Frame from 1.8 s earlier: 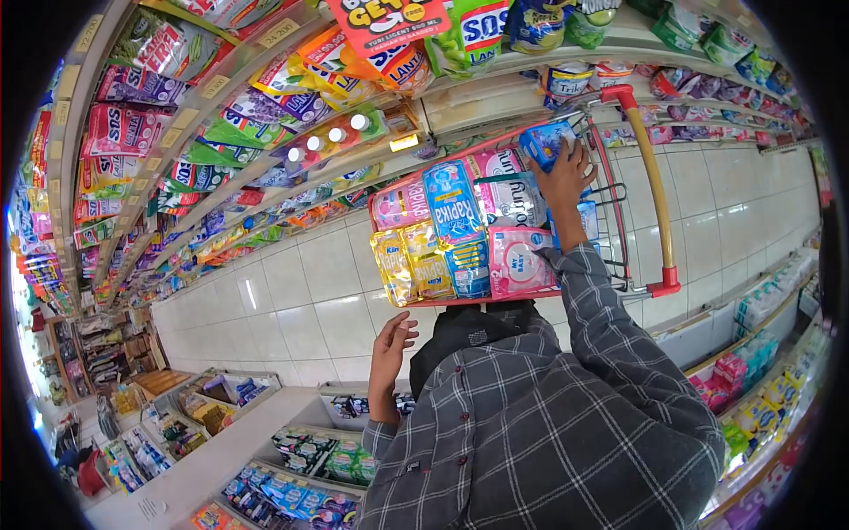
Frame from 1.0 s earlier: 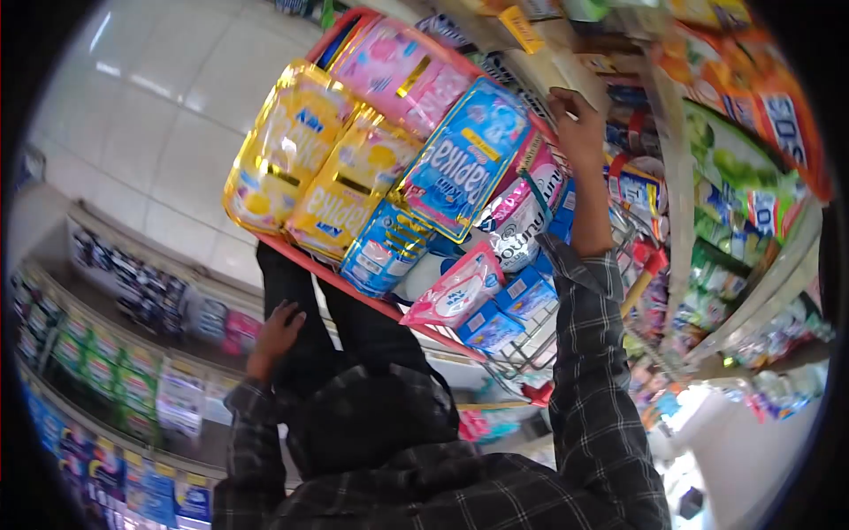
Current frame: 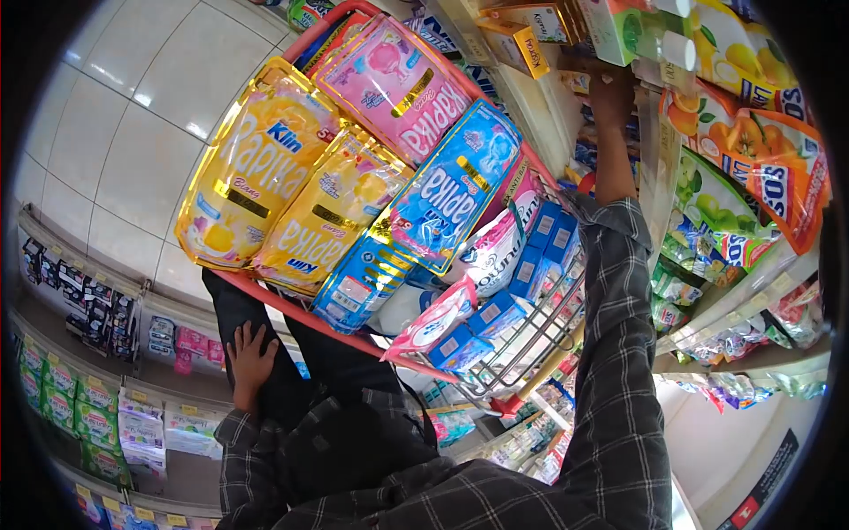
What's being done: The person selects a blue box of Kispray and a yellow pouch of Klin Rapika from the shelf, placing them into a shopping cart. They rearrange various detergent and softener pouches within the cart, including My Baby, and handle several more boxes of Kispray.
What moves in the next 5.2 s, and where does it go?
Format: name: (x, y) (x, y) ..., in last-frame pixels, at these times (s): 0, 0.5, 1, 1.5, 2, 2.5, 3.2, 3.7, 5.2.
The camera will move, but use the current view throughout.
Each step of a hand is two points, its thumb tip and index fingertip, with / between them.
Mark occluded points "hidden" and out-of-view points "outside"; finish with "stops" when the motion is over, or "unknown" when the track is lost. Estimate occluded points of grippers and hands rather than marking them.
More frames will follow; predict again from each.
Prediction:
yellow Kispray box: (516, 48) (516, 48) (516, 48) (582, 114) (454, 418) (411, 425) (545, 208) (543, 208) (537, 201)
left hand: (275, 343)/(262, 327) (278, 342)/(265, 328) (279, 339)/(266, 325) (246, 329)/(243, 316) (444, 478)/(433, 416) (418, 509)/(410, 441) (552, 232)/(566, 202) (544, 234)/(556, 224) (522, 503)/(576, 462)
right hand: (591, 66)/(604, 63) (571, 50)/(598, 39) (571, 71)/(574, 61) (592, 154)/(618, 138) (522, 440)/(503, 435) (478, 479)/(472, 430) (478, 448)/(466, 430) (557, 413)/(558, 410) (471, 526)/(501, 461)

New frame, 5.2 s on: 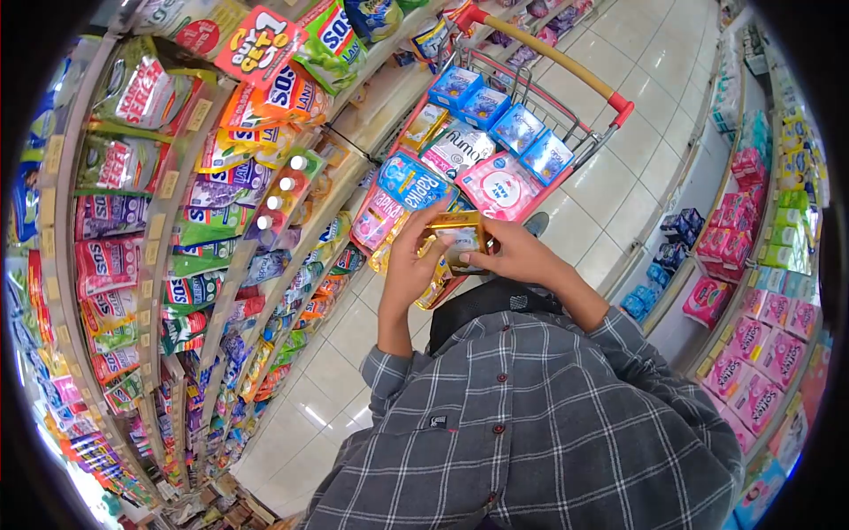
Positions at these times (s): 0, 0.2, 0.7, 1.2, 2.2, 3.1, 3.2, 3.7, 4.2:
yellow Kispray box: (458, 240) (471, 223) (447, 239) (423, 256) (420, 252) (419, 247) (415, 253) (423, 242) (444, 145)
blue Kispray box: (517, 129) (517, 129) (517, 129) (511, 126) (510, 126) (447, 79) (446, 79) (453, 78) (453, 78)
blue Kispray box: (547, 156) (547, 156) (547, 156) (548, 151) (551, 153) (487, 99) stops
left hand: (449, 235)/(438, 196) (443, 242)/(420, 212) (431, 265)/(424, 255) (411, 277)/(405, 270) (407, 273)/(403, 268) (406, 268)/(403, 264) (404, 275)/(402, 273) (407, 262)/(405, 259) (420, 210)/(420, 200)
right hand: (466, 262)/(466, 222) (474, 229)/(470, 217) (477, 204)/(484, 186) (504, 156)/(534, 112) (499, 139)/(521, 104) (446, 99)/(451, 63) (441, 92)/(452, 62) (457, 177)/(455, 168) (450, 147)/(450, 156)

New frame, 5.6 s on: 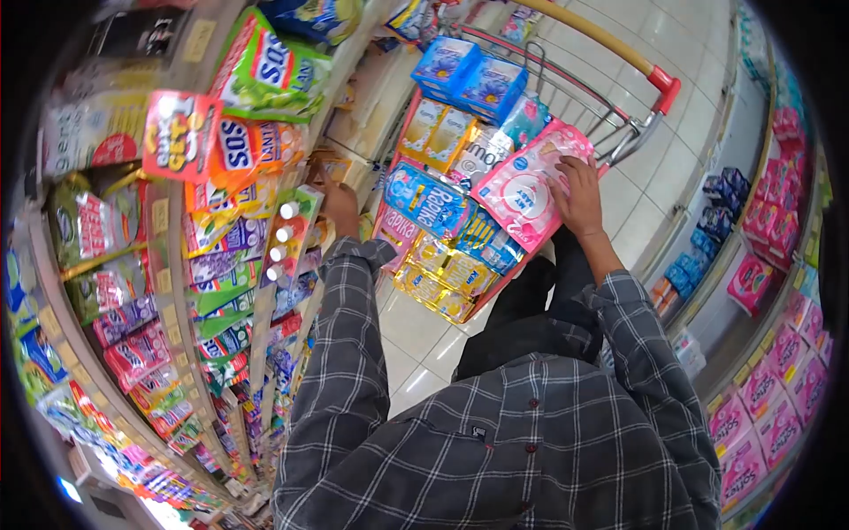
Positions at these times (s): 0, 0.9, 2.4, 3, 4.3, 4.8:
yellow Kispray box: (328, 168) (447, 269) (447, 154) (469, 156) (474, 159) (478, 166)
pink My Baby pouch: (532, 187) (537, 210) stops
left hand: (342, 185)/(315, 168) (431, 266)/(425, 233) (437, 267)/(445, 254) (445, 251)/(454, 241) (462, 269)/(470, 259) (464, 272)/(471, 262)
right hand: (552, 181)/(559, 166) (475, 288)/(472, 234) (460, 197)/(461, 146) (469, 195)/(482, 140) (467, 206)/(479, 154) (479, 203)/(496, 141)

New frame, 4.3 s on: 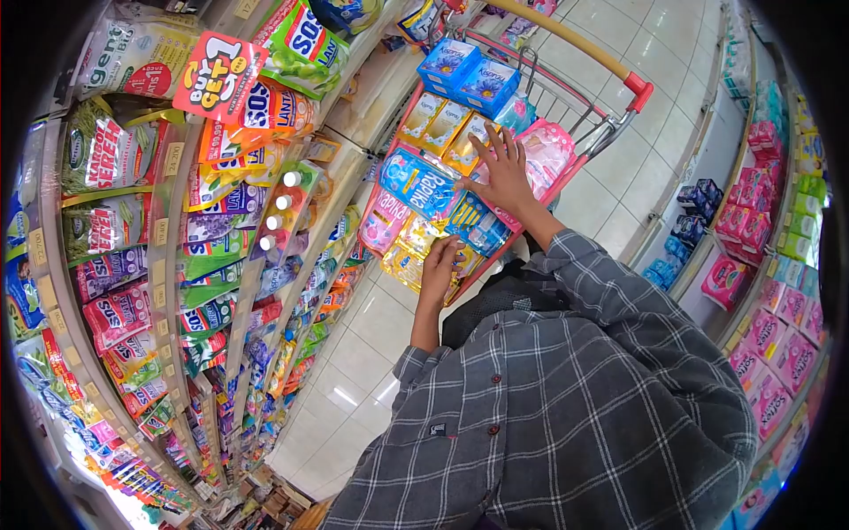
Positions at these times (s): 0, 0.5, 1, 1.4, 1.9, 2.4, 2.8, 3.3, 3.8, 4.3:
yellow Kispray box: (422, 115) (422, 115) (422, 115) (422, 115) (422, 115) (422, 115) (422, 115) (423, 118) (419, 119) (513, 117)
yellow Kispray box: (444, 127) (444, 127) (445, 129) (446, 129) (533, 136) stops
yellow Kispray box: (470, 143) (473, 148) (559, 151) (566, 148) (567, 152) (568, 150) stops
left hand: (453, 243)/(460, 237) (454, 246)/(461, 239) (448, 158)/(428, 137) (453, 154)/(423, 132) (534, 167)/(512, 127) (536, 163)/(532, 133) (531, 162)/(528, 138) (428, 146)/(399, 130) (423, 140)/(396, 127) (518, 145)/(493, 120)
right hand: (460, 184)/(474, 139) (472, 181)/(491, 128) (545, 173)/(563, 144) (541, 172)/(547, 142) (574, 186)/(584, 162) (568, 181)/(574, 161) (550, 168)/(556, 140) (543, 169)/(549, 144) stops

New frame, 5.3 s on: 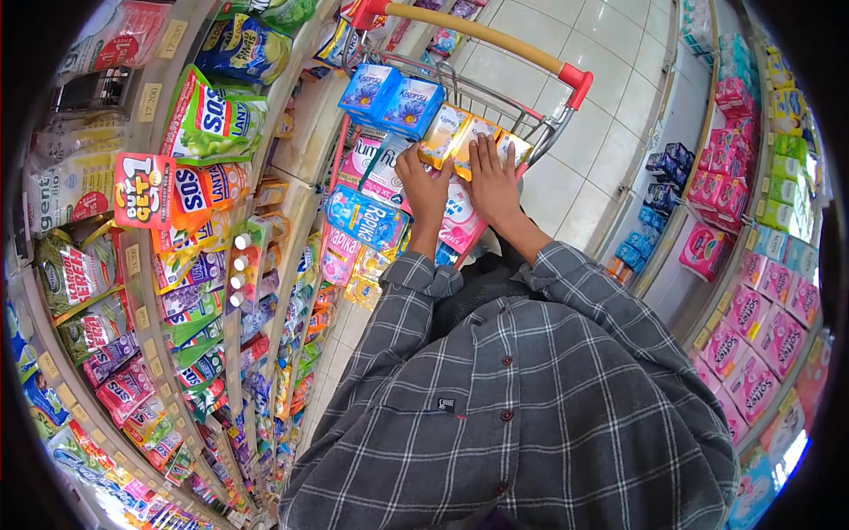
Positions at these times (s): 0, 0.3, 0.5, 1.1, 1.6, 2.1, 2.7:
left hand: (449, 161)/(419, 145) (449, 161)/(421, 144) (447, 159)/(420, 143) (449, 159)/(423, 144) (449, 162)/(460, 137) (451, 156)/(456, 132) (437, 166)/(439, 141)
right hand: (463, 177)/(476, 143) (467, 181)/(477, 146) (472, 182)/(461, 150) (474, 187)/(463, 157) (474, 186)/(466, 162) (473, 188)/(474, 161) (477, 190)/(481, 156)

